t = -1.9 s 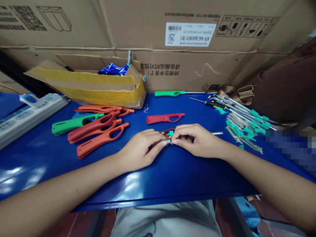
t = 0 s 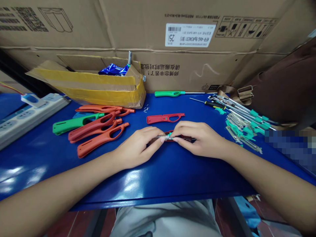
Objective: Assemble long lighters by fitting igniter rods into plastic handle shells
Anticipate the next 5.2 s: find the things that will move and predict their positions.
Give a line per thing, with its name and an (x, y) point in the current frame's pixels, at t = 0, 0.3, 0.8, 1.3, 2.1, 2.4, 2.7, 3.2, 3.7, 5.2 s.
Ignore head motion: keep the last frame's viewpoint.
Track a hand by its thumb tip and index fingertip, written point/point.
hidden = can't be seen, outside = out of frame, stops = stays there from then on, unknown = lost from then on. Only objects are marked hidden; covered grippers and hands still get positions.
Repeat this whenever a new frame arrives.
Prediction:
red handle shell half with green trigger: (167, 136) (165, 138) (163, 139) (163, 138) (162, 138) (161, 139) (164, 136) (169, 136) (169, 139) (169, 139)
metal igniter rod with green fittings: (188, 138) (186, 139) (183, 139) (182, 139) (171, 136) (171, 136) (188, 136) (184, 137) stops
left hand: (165, 139)/(168, 142) (159, 137)/(163, 135) (153, 140)/(157, 139) (155, 138)/(160, 139) (155, 139)/(158, 140) (156, 139)/(158, 140) (157, 139)/(161, 133) (164, 145)/(172, 139) (163, 148)/(171, 143) (164, 147)/(172, 143)
right hand: (176, 140)/(170, 140) (175, 144)/(166, 133) (176, 143)/(167, 135) (178, 142)/(168, 134) (177, 153)/(162, 139) (175, 150)/(162, 138) (181, 133)/(175, 132) (179, 141)/(179, 141) (181, 139)/(180, 142) (182, 146)/(181, 151)

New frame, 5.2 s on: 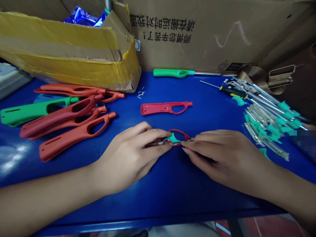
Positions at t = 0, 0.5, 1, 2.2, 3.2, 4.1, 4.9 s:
red handle shell half with green trigger: (170, 139) (170, 139) (170, 139) (171, 139) (169, 135) (161, 137) (162, 137)
metal igniter rod with green fittings: (192, 140) (194, 139) (196, 138) (197, 139) (204, 137) (199, 142) (202, 141)
red handle shell cover half: (165, 108) (165, 108) (165, 108) (165, 108) (165, 108) (176, 103) (183, 104)
left hand: (162, 151)/(174, 145) (162, 151)/(174, 147) (163, 151)/(175, 146) (164, 152)/(174, 146) (164, 141)/(171, 135) (150, 140)/(155, 137) (152, 142)/(160, 136)
right hand: (188, 151)/(186, 155) (186, 151)/(183, 157) (191, 151)/(186, 153) (186, 152)/(188, 163) (194, 134)/(192, 133) (192, 114)/(192, 115) (198, 108)/(190, 102)

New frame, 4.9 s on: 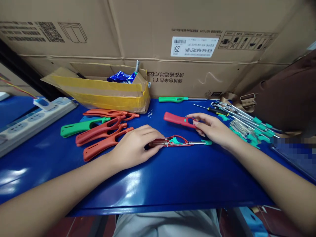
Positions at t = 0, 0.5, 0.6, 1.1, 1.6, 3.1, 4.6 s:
metal igniter rod with green fittings: (195, 143) (207, 143) (210, 143) (224, 142) (223, 142) (225, 140) hidden
red handle shell cover half: (181, 120) (172, 136) (171, 137) (167, 141) (167, 141) (168, 141) (171, 137)
left hand: (161, 145)/(166, 141) (161, 142)/(166, 132) (160, 142)/(165, 132) (158, 147)/(158, 140) (156, 146)/(157, 141) (160, 147)/(158, 142) (158, 145)/(166, 138)
right hand: (191, 122)/(186, 119) (182, 141)/(176, 129) (181, 143)/(176, 131) (178, 146)/(173, 135) (177, 147)/(172, 136) (182, 145)/(175, 137) (188, 141)/(186, 136)

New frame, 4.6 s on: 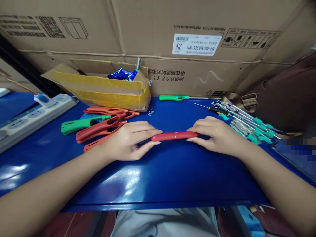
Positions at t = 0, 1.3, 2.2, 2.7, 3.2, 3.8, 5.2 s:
red handle shell half with green trigger: (171, 139) (169, 146) (169, 145) (169, 141) (170, 146) (171, 144) (165, 140)
red handle shell cover half: (171, 136) (169, 142) (169, 142) (169, 138) (171, 142) (171, 141) (165, 137)
left hand: (158, 143)/(166, 136) (168, 155)/(173, 139) (167, 151)/(171, 145) (165, 146)/(169, 137) (166, 149)/(172, 143) (164, 147)/(169, 140) (162, 145)/(164, 142)
right hand: (188, 140)/(186, 135) (187, 143)/(179, 132) (187, 145)/(184, 140) (187, 141)/(186, 137) (184, 146)/(178, 141) (188, 143)/(191, 144) (194, 135)/(186, 133)

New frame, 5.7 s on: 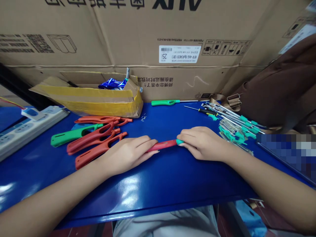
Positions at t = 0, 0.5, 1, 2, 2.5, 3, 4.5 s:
red handle shell half with green trigger: (161, 147) (159, 141) (160, 137) (164, 144) (162, 144) (163, 146) (161, 143)
metal igniter rod with green fittings: (181, 142) (187, 132) (191, 135) (208, 138) (218, 140) (193, 136) (197, 138)
left hand: (156, 153)/(158, 144) (156, 146)/(152, 141) (157, 145)/(154, 141) (161, 150)/(165, 147) (161, 151)/(166, 146) (159, 145)/(157, 146) (157, 144)/(158, 138)
right hand: (181, 143)/(178, 143) (183, 137)/(180, 131) (182, 138)/(183, 137) (176, 140)/(176, 143) (171, 150)/(171, 145) (190, 141)/(190, 128) (206, 113)/(207, 111)

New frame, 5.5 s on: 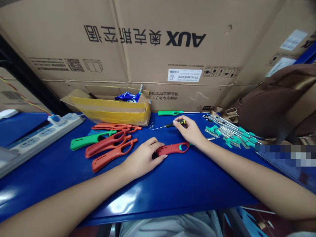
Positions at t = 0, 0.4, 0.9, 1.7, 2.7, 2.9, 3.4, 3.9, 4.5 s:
red handle shell half with green trigger: (171, 151) (172, 151) (175, 151) (177, 150) stops
metal igniter rod with green fittings: (210, 139) (195, 143) (197, 144) (197, 144) (197, 144) (197, 144) hidden hidden hidden
red handle shell cover half: (171, 149) (171, 149) (175, 149) stops
black and yellow screwdriver: (172, 124) (173, 122) (190, 128) (189, 132) (191, 133) (192, 133) (191, 139) stops
small silver screw: hidden (151, 126) (170, 142) (168, 149) (170, 154) (171, 156) (172, 162) stops
left hand: (166, 155)/(167, 147) (166, 156)/(168, 148) (168, 149)/(169, 148) (170, 148)/(172, 151) (171, 152)/(170, 157) (172, 158)/(171, 160) (172, 165)/(171, 167) stops
right hand: (173, 122)/(174, 123) (177, 118)/(178, 119) (196, 116)/(193, 123) (194, 120)/(192, 125) (198, 118)/(195, 125) (198, 118)/(195, 125) (194, 124)/(192, 129) stops

